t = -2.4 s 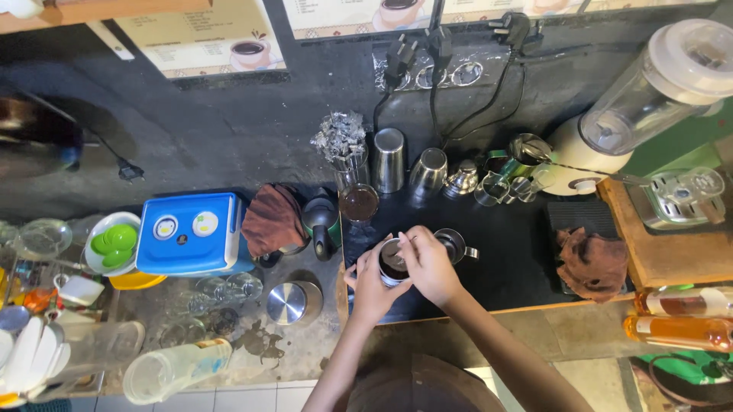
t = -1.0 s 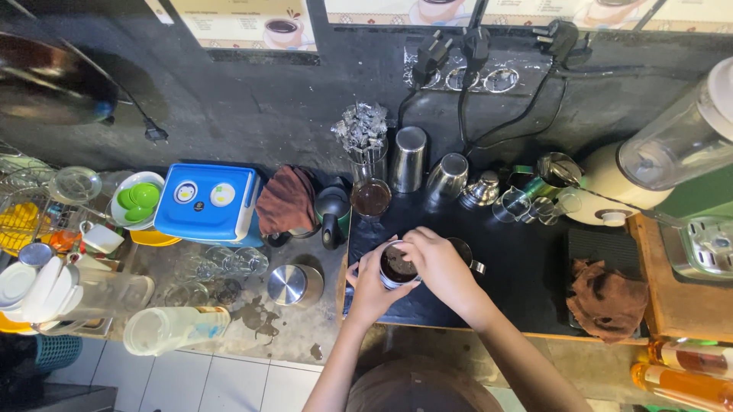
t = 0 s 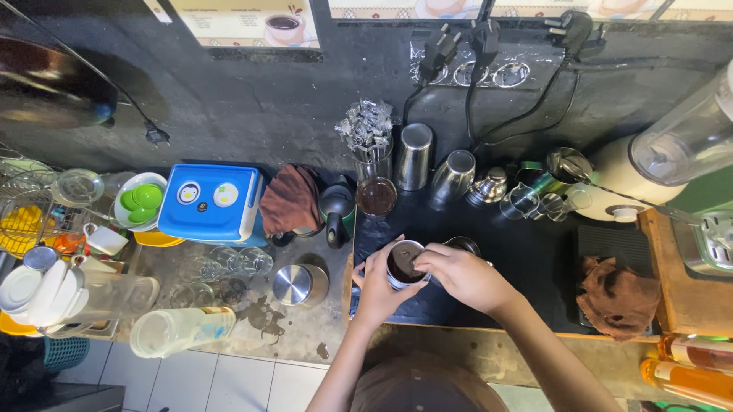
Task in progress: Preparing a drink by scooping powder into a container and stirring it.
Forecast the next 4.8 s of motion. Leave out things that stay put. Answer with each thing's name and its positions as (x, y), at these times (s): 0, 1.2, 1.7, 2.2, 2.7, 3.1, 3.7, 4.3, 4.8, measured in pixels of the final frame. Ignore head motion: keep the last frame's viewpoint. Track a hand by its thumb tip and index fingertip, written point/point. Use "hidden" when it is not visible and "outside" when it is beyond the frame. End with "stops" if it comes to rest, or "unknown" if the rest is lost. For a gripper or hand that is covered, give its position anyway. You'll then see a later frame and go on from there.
cup with steel filter of coffee grounds: (407, 264) (398, 260) (406, 282) stops
small metal spoon: (409, 262) hidden (406, 276) (411, 273) (400, 289) (416, 277) (408, 288) (414, 270) (404, 279)
left hand: (424, 287)/(401, 243) (416, 291)/(377, 238) (426, 314)/(380, 254) (422, 303)/(404, 261) (418, 298)/(401, 263) (411, 295)/(402, 263) (428, 302)/(402, 262) stops
right hand: (425, 272)/(417, 267) (410, 274)/(400, 268) (415, 271)/(411, 271) (427, 306)/(412, 293) (416, 325)/(406, 314) (418, 323)/(404, 302) (398, 255)/(407, 266) (435, 268)/(425, 265) (423, 277)/(411, 284)

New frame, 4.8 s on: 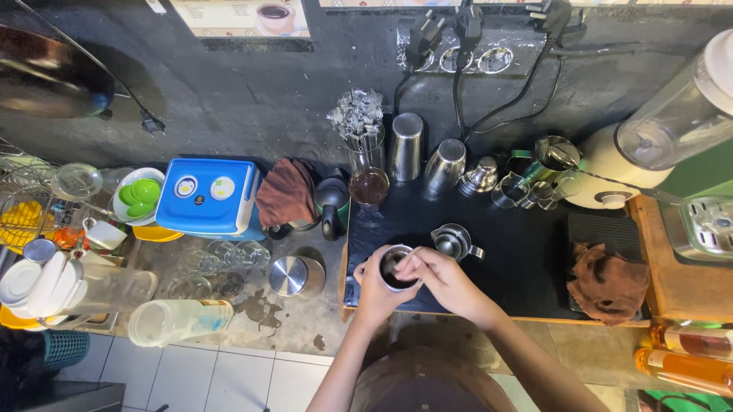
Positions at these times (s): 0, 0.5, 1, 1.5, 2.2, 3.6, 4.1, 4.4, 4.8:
right hand: (413, 263)/(402, 270) (406, 280)/(403, 274) (406, 272)/(405, 267) (389, 242)/(399, 250) (398, 259)/(398, 259) (410, 273)/(408, 268) (404, 272)/(402, 268) (399, 279)/(393, 273) (404, 249)/(408, 261)

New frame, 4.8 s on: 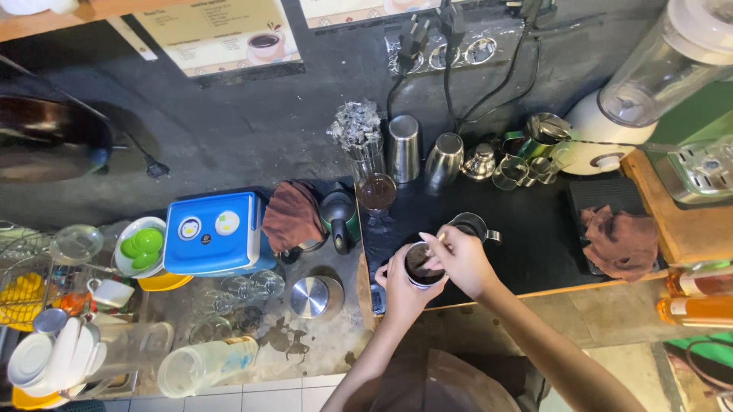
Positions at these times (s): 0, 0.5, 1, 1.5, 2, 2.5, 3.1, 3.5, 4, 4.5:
small metal spoon: (426, 261) (419, 263) (419, 267) (423, 267) (428, 267) (432, 266) (426, 267) (432, 255) (441, 258) (425, 263)
right hand: (428, 240)/(433, 252) (423, 249)/(429, 259) (431, 264)/(430, 263) (428, 268)/(425, 257) (424, 238)/(429, 244) (440, 244)/(447, 254) (431, 262)/(426, 261) (436, 249)/(435, 252) (447, 250)/(444, 254) (427, 249)/(428, 261)

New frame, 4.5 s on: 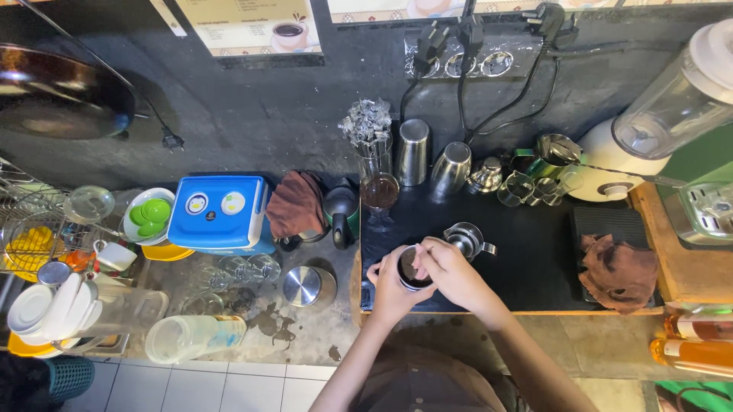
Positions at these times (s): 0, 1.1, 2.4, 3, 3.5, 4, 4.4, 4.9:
right hand: (418, 251)/(418, 263) (420, 234)/(421, 245) (431, 241)/(426, 252) (427, 261)/(422, 259) (426, 235)/(431, 248) (421, 235)/(427, 245) (400, 250)/(412, 248) (390, 253)/(402, 250)

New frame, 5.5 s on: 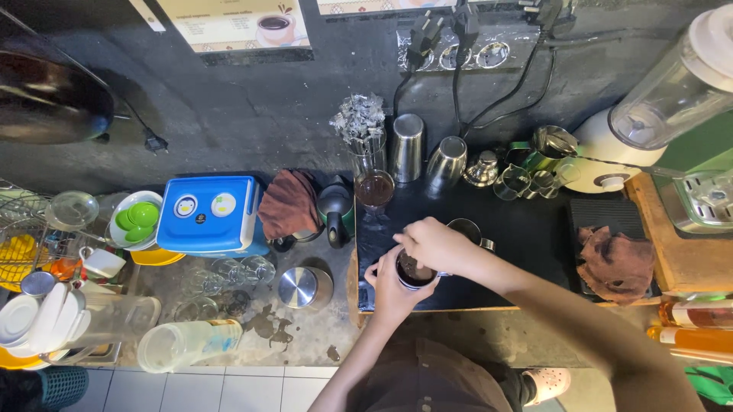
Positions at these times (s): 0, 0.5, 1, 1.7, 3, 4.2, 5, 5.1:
right hand: (398, 239)/(410, 251) (428, 246)/(429, 224) (425, 252)/(417, 263) (427, 253)/(424, 258) (417, 259)/(412, 259) (401, 239)/(414, 250) (423, 261)/(420, 262) (425, 255)/(420, 256)

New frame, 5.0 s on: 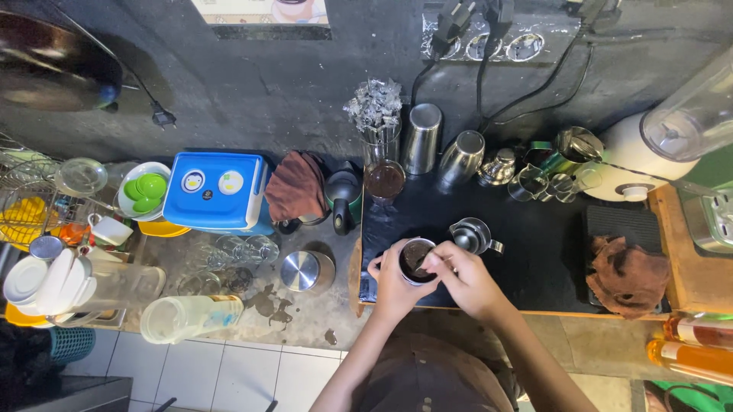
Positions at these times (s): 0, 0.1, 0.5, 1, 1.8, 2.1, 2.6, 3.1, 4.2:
small metal spoon: (421, 269) (426, 253) (420, 260) (429, 257) (414, 254) (428, 256) (414, 253) (420, 260) (408, 257)
small steel pitcher with handle: (471, 237) (471, 237) (471, 237) (471, 237) (471, 237) (471, 237) (477, 246) (488, 246) (457, 256)
left hand: (439, 279)/(414, 242) (439, 280)/(415, 242) (440, 280)/(416, 241) (440, 280)/(416, 242) (426, 275)/(403, 241) (423, 264)/(421, 257) (405, 260)/(404, 252) (410, 271)/(411, 262) (396, 264)/(395, 258)
right hand: (433, 261)/(429, 262) (435, 256)/(429, 256) (429, 260)/(426, 258) (443, 242)/(440, 246) (423, 263)/(422, 244) (438, 258)/(444, 233) (496, 246)/(497, 265) (506, 239)/(515, 255) (466, 244)/(484, 253)

